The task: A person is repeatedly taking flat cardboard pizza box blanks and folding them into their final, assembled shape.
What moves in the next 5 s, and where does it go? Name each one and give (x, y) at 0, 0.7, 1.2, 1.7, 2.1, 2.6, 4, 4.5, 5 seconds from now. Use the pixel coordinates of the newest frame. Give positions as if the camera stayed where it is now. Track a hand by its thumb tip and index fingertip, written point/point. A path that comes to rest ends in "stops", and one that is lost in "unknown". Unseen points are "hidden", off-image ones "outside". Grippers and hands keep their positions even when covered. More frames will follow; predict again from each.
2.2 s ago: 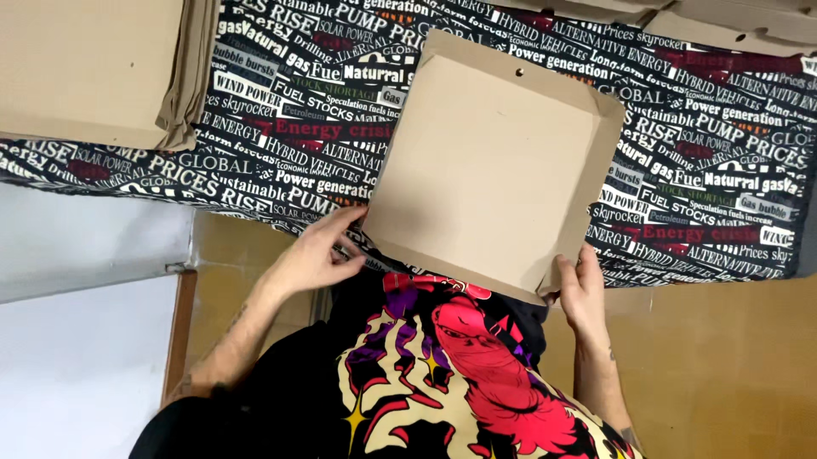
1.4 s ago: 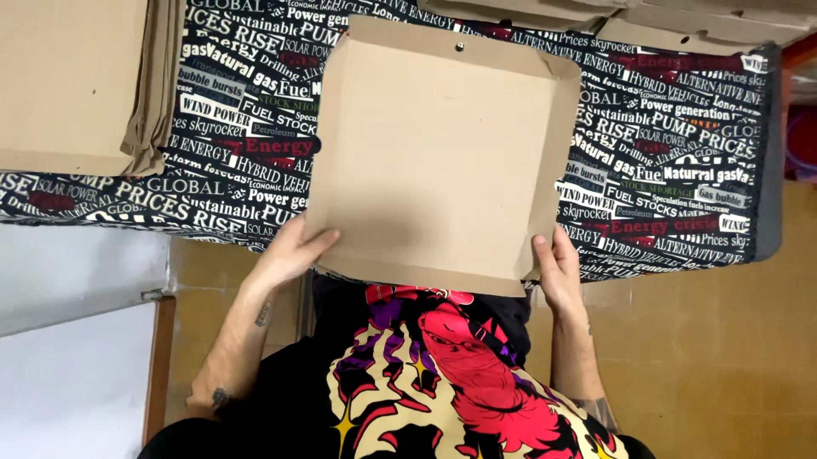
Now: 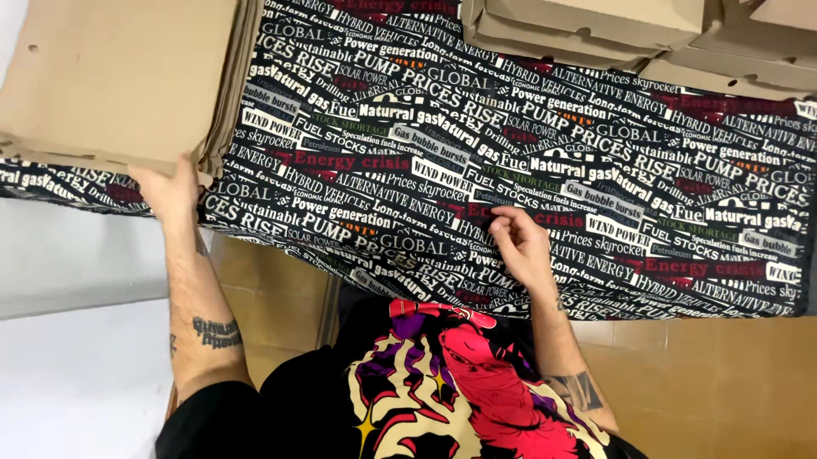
brown cardboard pizza box lid: (115, 70) (195, 76) stops
brown cardboard pizza box lid: (594, 15) (594, 15) (638, 2) (636, 10) (634, 18) (534, 188) (596, 116) (598, 118) (534, 144)
left hand: (181, 153)/(138, 164) (280, 86)/(218, 52) (538, 21)/outside unknown
right hand: (495, 225)/(492, 213) (524, 242)/(523, 234) (596, 230)/(597, 227) (600, 228)/(600, 229) (594, 227)/(599, 224) (626, 226)/(621, 209) (632, 234)/(615, 236) (630, 243)/(612, 245) (603, 246)/(587, 255)

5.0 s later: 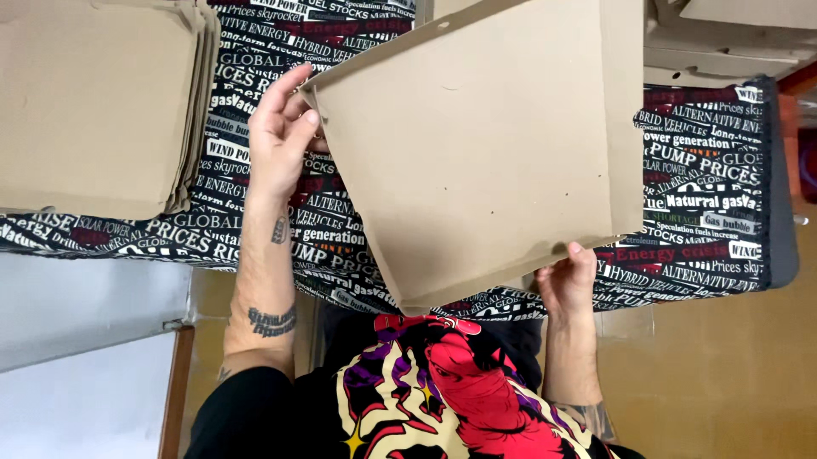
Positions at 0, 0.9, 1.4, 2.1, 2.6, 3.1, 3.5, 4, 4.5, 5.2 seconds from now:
brown cardboard pizza box lid: (483, 153) (388, 151) (8, 151) (28, 140) (125, 115) stops
brown cardboard pizza box base: (487, 265) (487, 265) (487, 265) (456, 193) (441, 212) (447, 213) (440, 212) (472, 173) (464, 162) (476, 169)
left hand: (318, 110)/(307, 69) (211, 131)/(197, 150) (96, 216)/(63, 220) (139, 202)/(73, 214) (361, 133)/(361, 116) (352, 146)/(361, 118) (347, 122)/(359, 114) (361, 225)/(356, 186) (360, 210)/(360, 194) (359, 210)/(361, 192)
right hand: (567, 243)/(554, 252) (594, 240)/(569, 213) (601, 224)/(603, 217) (562, 234)/(562, 216) (548, 235)/(545, 216) (548, 232)/(545, 214) (545, 233)/(543, 214) (569, 224)/(569, 208) (545, 254)/(555, 213) (547, 274)/(565, 217)

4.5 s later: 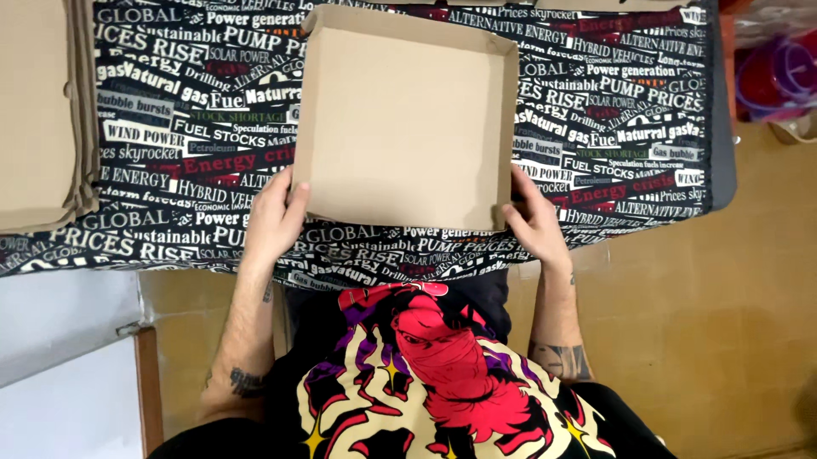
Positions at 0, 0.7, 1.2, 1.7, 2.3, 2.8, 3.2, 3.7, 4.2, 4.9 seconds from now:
brown cardboard pizza box base: (406, 121) (407, 129) (398, 146) (411, 180) (396, 163) outside outside (7, 111) stops
left hand: (302, 187)/(299, 169) (300, 188)/(300, 167) (317, 200)/(304, 159) (303, 201)/(312, 163) (270, 192)/(265, 171) outside outside (155, 114)/(97, 104) outside outside
right hand: (504, 209)/(510, 165) (508, 229)/(520, 168) (485, 258)/(513, 182) (529, 119)/(528, 108) (554, 133)/(558, 111) (530, 141)/(531, 125) (526, 143)/(528, 128) (526, 149)/(530, 129) (534, 147)/(537, 129) (535, 149)/(538, 128)

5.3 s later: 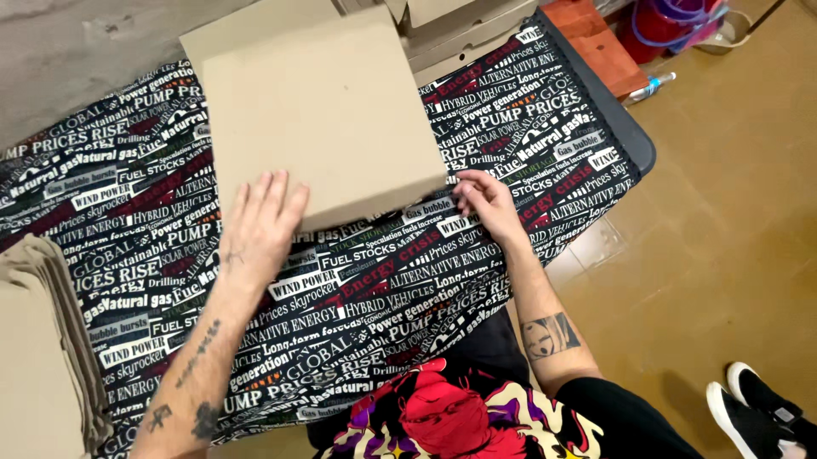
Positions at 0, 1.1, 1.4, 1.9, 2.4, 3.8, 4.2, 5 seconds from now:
brown cardboard pizza box lid: (319, 117) (90, 206) (141, 194) (293, 242) (303, 278) (303, 287) (280, 301) outside
brown cardboard pizza box base: hidden (434, 197) (506, 165) (514, 160) stops
left hand: (288, 212)/(304, 188) (141, 320)/(100, 309) (139, 330)/(108, 322) (220, 311)/(216, 290) (226, 319)/(226, 296) (183, 264)/(173, 242) (148, 267)/(156, 264) outside
right hand: (463, 189)/(456, 174) (516, 181)/(507, 149) (582, 154)/(579, 136) (442, 157)/(424, 137) (397, 155)/(388, 156) (418, 245)/(404, 223) (414, 249)/(402, 227) (542, 210)/(539, 197)

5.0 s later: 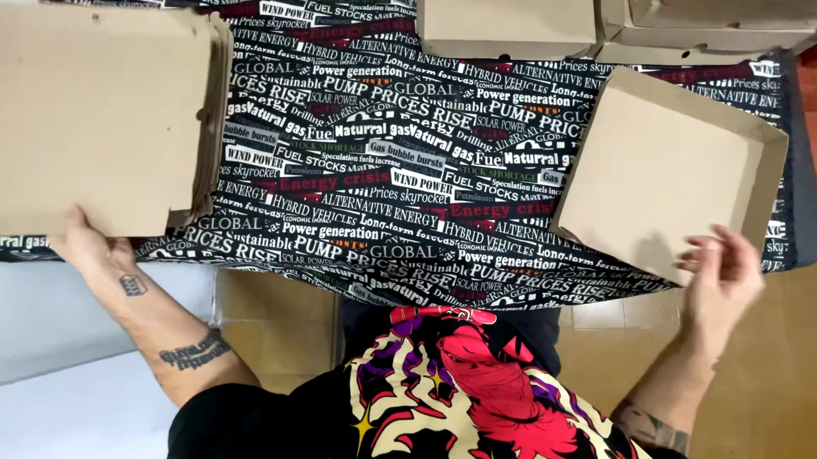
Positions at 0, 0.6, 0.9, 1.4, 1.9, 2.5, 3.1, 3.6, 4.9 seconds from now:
brown cardboard pizza box lid: (96, 121) (145, 126) (172, 127) (172, 127) (172, 127) (172, 127) (172, 127) (172, 127) hidden
brown cardboard pizza box base: (670, 176) (633, 161) (606, 162) (496, 166) (432, 173) (434, 182) (429, 178) (289, 117) (107, 124)
left hand: (76, 206)/(52, 208) (85, 192)/(90, 227) (339, 201)/(319, 178) (402, 243)/(400, 207) (335, 242)/(334, 232) (359, 185)/(352, 171) (341, 200)/(342, 182) (240, 187)/(226, 169) (118, 192)/(55, 227)
right hand: (705, 242)/(709, 228) (724, 251)/(719, 237) (680, 263)/(675, 259) (590, 232)/(587, 214) (534, 232)/(533, 215) (527, 95)/(521, 104) (539, 92)/(531, 89) (540, 143)/(536, 128) (552, 190)/(548, 176)

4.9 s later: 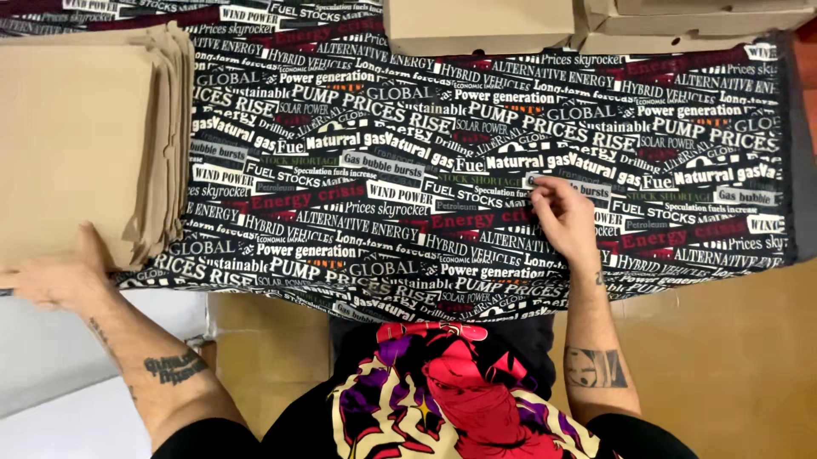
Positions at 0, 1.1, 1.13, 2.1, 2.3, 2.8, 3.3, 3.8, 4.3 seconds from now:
brown cardboard pizza box base: (70, 150) (97, 164) stops
brown cardboard pizza box lid: (480, 22) outside outside (505, 177) (491, 175) (227, 137) (317, 156) (317, 170) (338, 171)
brown cardboard pizza box base: hidden hidden hidden (578, 256) (524, 241) (614, 191) (643, 193) stops
right hand: (536, 196)/(532, 181) (538, 198)/(536, 181) (538, 198)/(537, 181) (622, 198)/(577, 193) (633, 194)/(605, 162) (705, 223)/(711, 191) (529, 183)/(524, 162) (496, 210)/(485, 169) (504, 193)/(500, 173)

